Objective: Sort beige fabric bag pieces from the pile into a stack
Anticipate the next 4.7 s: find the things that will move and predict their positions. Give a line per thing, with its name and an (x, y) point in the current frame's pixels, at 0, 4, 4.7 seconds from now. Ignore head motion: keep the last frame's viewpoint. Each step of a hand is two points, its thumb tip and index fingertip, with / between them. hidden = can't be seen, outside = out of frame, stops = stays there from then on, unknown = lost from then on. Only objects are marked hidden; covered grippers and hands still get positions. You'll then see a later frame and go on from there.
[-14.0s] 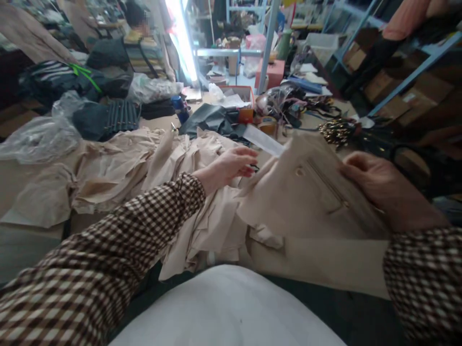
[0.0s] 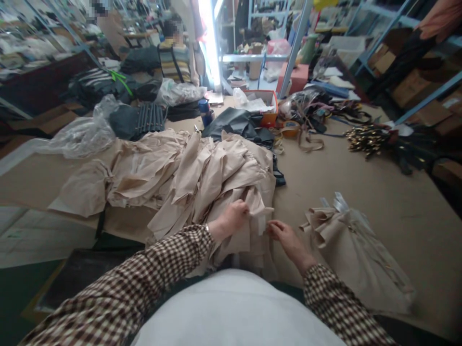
beige zippered bag piece: hidden (251, 198) (262, 203)

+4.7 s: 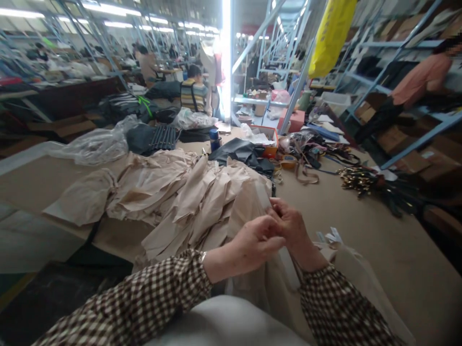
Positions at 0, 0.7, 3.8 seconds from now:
beige zippered bag piece: (261, 231) (269, 260) (355, 295)
left hand: (284, 239)/(280, 238) (254, 232)/(255, 226) (228, 260)/(232, 257)

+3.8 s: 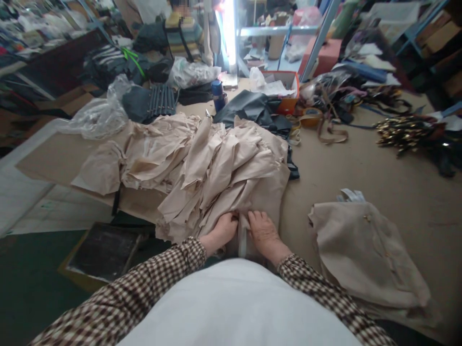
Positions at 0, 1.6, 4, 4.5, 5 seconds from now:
beige zippered bag piece: (245, 234) (278, 234) (379, 255) (405, 263) (405, 263)
left hand: (239, 223)/(243, 220) (300, 232)/(295, 230) (276, 213)/(279, 209) (279, 215)/(280, 212) (291, 192)/(285, 185)
right hand: (251, 229)/(246, 218) (288, 215)/(281, 216) (380, 220)/(383, 210) unknown

